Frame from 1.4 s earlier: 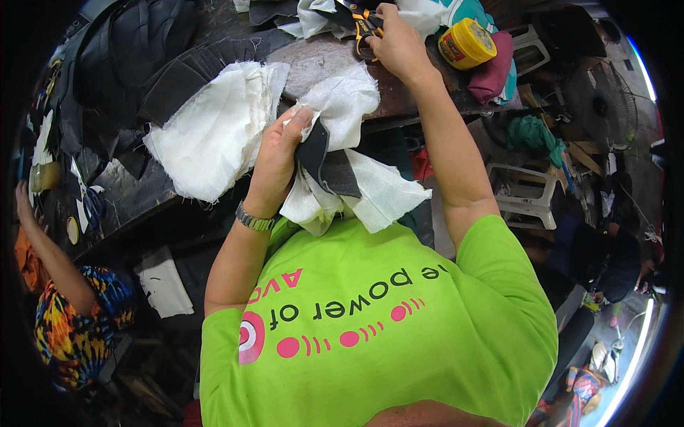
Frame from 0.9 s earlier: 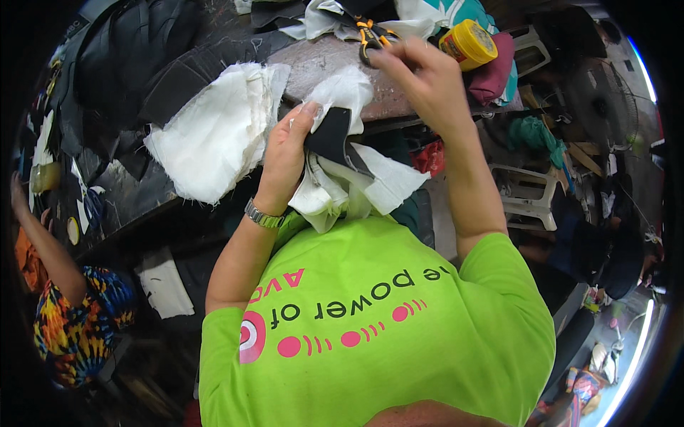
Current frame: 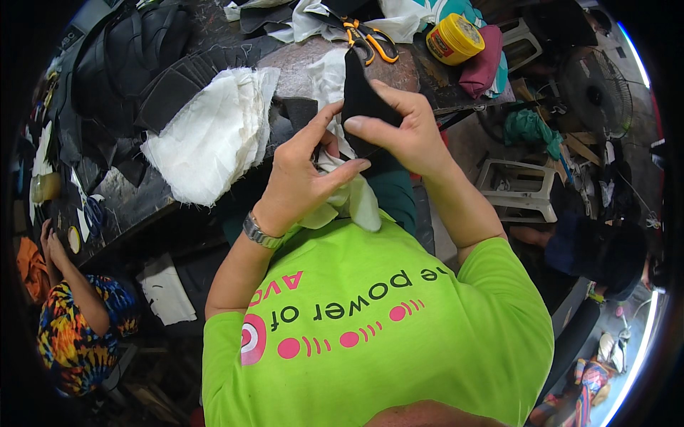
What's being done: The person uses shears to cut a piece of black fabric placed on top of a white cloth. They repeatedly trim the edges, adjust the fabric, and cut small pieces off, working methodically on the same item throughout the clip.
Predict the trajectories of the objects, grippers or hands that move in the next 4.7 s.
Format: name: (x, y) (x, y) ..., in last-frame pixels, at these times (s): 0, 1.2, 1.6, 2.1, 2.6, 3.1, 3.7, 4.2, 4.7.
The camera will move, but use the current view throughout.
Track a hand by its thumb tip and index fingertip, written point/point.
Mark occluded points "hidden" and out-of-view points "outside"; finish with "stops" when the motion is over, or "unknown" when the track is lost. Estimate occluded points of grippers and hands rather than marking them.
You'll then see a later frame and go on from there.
white cloth piece with black panel: (351, 94) (343, 102) (310, 121) (324, 123) (197, 137) (195, 130) (187, 135) (179, 133) (179, 133)
white cloth piece with black panel: (358, 201) (340, 200) (314, 222) (319, 218) (198, 234) (175, 189) (162, 205) (165, 210) (246, 158)
white cloth piece with black panel: (323, 209) (308, 205) (272, 214) (277, 222) (167, 279) (165, 217) (159, 249) (164, 283) (229, 237)
left hand: (360, 165)/(344, 104) (319, 140)/(321, 115) (271, 127)/(288, 136) (292, 152)/(293, 161) (149, 206)/(142, 205) (144, 163)/(140, 167) (137, 190)/(133, 186) (138, 220)/(119, 193) (232, 183)/(219, 158)
right hand: (354, 127)/(352, 116) (360, 123)/(349, 105) (345, 126)/(331, 98) (377, 107)/(375, 91) (249, 117)/(227, 102) (204, 95)/(193, 94) (203, 165)/(171, 131) (191, 150)/(164, 112) (260, 137)/(251, 126)

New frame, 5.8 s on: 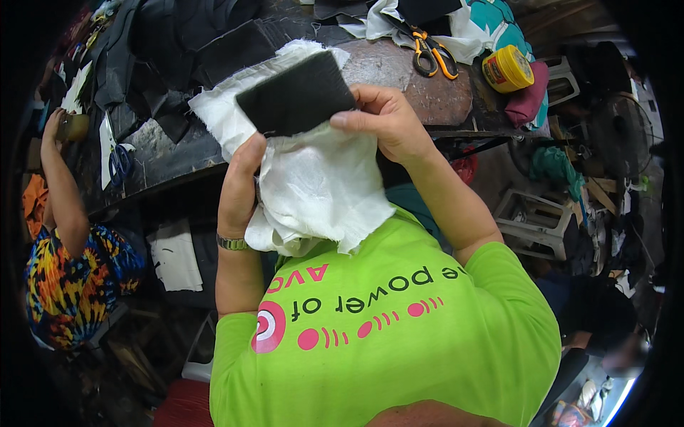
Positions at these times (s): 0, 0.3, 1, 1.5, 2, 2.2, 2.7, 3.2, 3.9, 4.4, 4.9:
white cloth piece with black panel: (310, 144) (312, 134) (245, 112) (258, 100) (273, 83) (277, 90) (272, 89) (248, 104) (254, 88) stops
white cloth piece with black panel: (269, 233) (281, 212) (210, 195) (228, 192) (247, 173) (246, 174) (251, 173) (236, 197) (306, 172) (351, 107) (333, 136)
white cloth piece with black panel: hidden hidden hidden hidden hidden hidden hidden hidden (280, 204) (314, 222) (320, 201)
left hand: (268, 140)/(290, 122) (281, 145)/(268, 122) (183, 135)/(188, 128) (233, 128)/(225, 111) (264, 120)/(252, 88) (265, 122)/(253, 88) (274, 128)/(253, 90) (241, 147)/(218, 120) (248, 118)/(259, 111) (318, 148)/(331, 139) (305, 128)/(306, 128)
right hand: (337, 125)/(326, 106) (335, 117)/(329, 107) (272, 84)/(276, 76) (266, 67)/(271, 63) (295, 53)/(292, 49) (286, 51)/(286, 45) (294, 63)/(289, 55) (261, 130)/(244, 87) (304, 156)/(287, 148) (388, 86)/(374, 77) (441, 70)/(430, 55)

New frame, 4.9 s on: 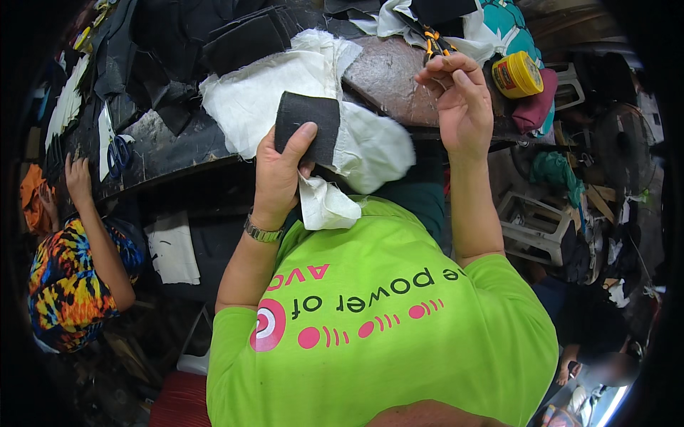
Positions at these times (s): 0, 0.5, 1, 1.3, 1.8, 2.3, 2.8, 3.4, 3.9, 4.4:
white cloth piece with black panel: (340, 137) (364, 129) (361, 126) (303, 101) (264, 95) (263, 103) (250, 92) (260, 84) stops
white cloth piece with black panel: (324, 203) (327, 190) (317, 212) (246, 189) (236, 176) (245, 168) (234, 165) (294, 171) (341, 172) (333, 161)
left hand: (312, 127)/(313, 126) (332, 145)/(334, 117) (313, 157)/(315, 158) (224, 134)/(225, 135) (252, 109)/(239, 93) (268, 113)/(243, 81) (181, 122)/(192, 108) (230, 107)/(248, 105) (336, 169)/(325, 127) (322, 161)/(322, 144)
right hand: (455, 76)/(444, 59) (380, 131)/(354, 100) (396, 119)/(384, 100) (338, 85)/(330, 77) (264, 61)/(262, 52) (257, 95)/(240, 79) (252, 107)/(239, 54) (301, 161)/(292, 139) (355, 110)/(366, 103) (377, 119)/(383, 71)

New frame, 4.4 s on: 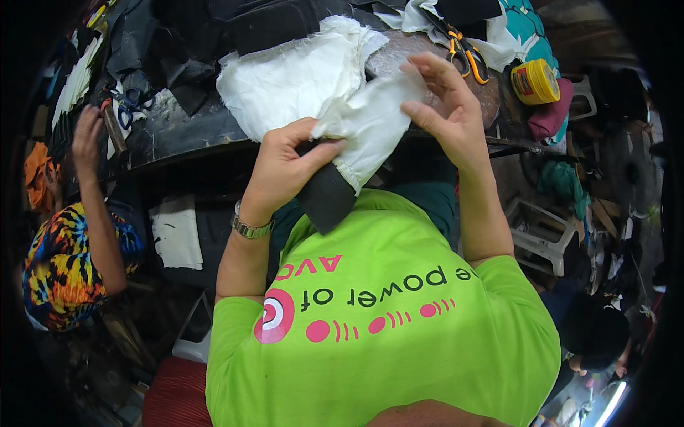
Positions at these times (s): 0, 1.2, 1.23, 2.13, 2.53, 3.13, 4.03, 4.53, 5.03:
white cloth piece with black panel: (353, 149) (295, 116) (285, 104) (271, 79) (287, 65) (292, 56) stops
left hand: (341, 148)/(342, 132) (255, 132)/(253, 119) (247, 120)/(243, 108) (226, 65)/(219, 53) (315, 67)/(287, 24) (299, 63)/(295, 40) (354, 97)/(359, 83) (357, 95)/(375, 81) (355, 91)/(359, 87)
right hand: (399, 111)/(408, 65) (347, 89)/(355, 83) (343, 81)/(351, 74) (273, 88)/(254, 56) (282, 84)/(273, 38) (345, 56)/(334, 29) (396, 112)/(362, 80) (406, 120)/(351, 91) (382, 141)/(360, 81)

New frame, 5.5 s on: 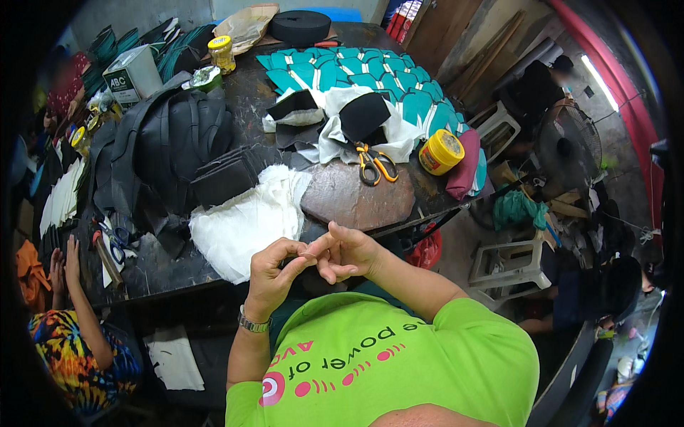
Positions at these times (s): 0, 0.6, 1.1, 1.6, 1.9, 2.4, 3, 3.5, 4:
orange and black shears: (370, 160) (370, 160) (364, 159) (371, 161) (382, 172) (406, 150) (384, 173) (415, 151) (399, 149)
bunch of linked black and white fabric pieces: (295, 115) (295, 115) (295, 115) (295, 115) (296, 109) (340, 134) (333, 161) (348, 162) (333, 159)
left hand: (307, 257)/(304, 253) (344, 270)/(346, 257) (364, 234)/(367, 230) (311, 153)/(311, 139) (297, 123)/(285, 94) (377, 179)/(373, 156) (334, 205)/(330, 181) (338, 206)/(330, 200) (353, 201)/(345, 189)
right hand: (333, 220)/(304, 254) (376, 175)/(379, 183) (371, 168)/(378, 160) (382, 172)/(387, 170) (395, 188)/(402, 183) (389, 170)/(393, 158) (372, 195)/(374, 184) (394, 172)/(405, 160) (381, 172)/(390, 159)

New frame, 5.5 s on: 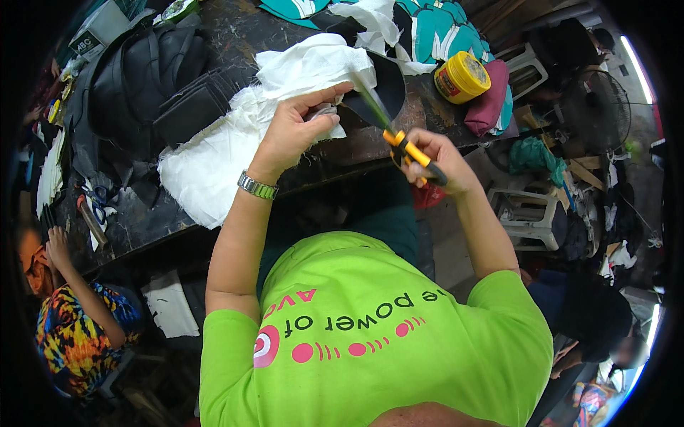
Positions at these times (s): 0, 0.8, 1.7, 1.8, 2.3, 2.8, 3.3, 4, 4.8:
orange and black shears: (398, 141) (381, 157) (384, 74) (379, 83) (379, 160) (365, 167) (363, 152) (369, 151) (368, 101)
bunch of linked black and white fabric pieces: (326, 75) (324, 79) (324, 111) (319, 122) (322, 129) (314, 131) (317, 124) (323, 152) (326, 142)
left hand: (333, 120)/(347, 93) (330, 124)/(345, 91) (348, 175)/(345, 160) (355, 190)/(348, 172) (335, 153)/(316, 122) (325, 171)/(316, 158) (332, 160)/(328, 148) (333, 163)/(336, 145) (344, 164)/(340, 152)
right hand: (407, 166)/(404, 152) (393, 178)/(392, 169) (387, 77)/(382, 87) (383, 87)/(378, 97) (393, 177)/(394, 174) (378, 181)/(383, 185) (375, 175)/(378, 173) (377, 175)/(378, 169) (353, 134)/(366, 119)

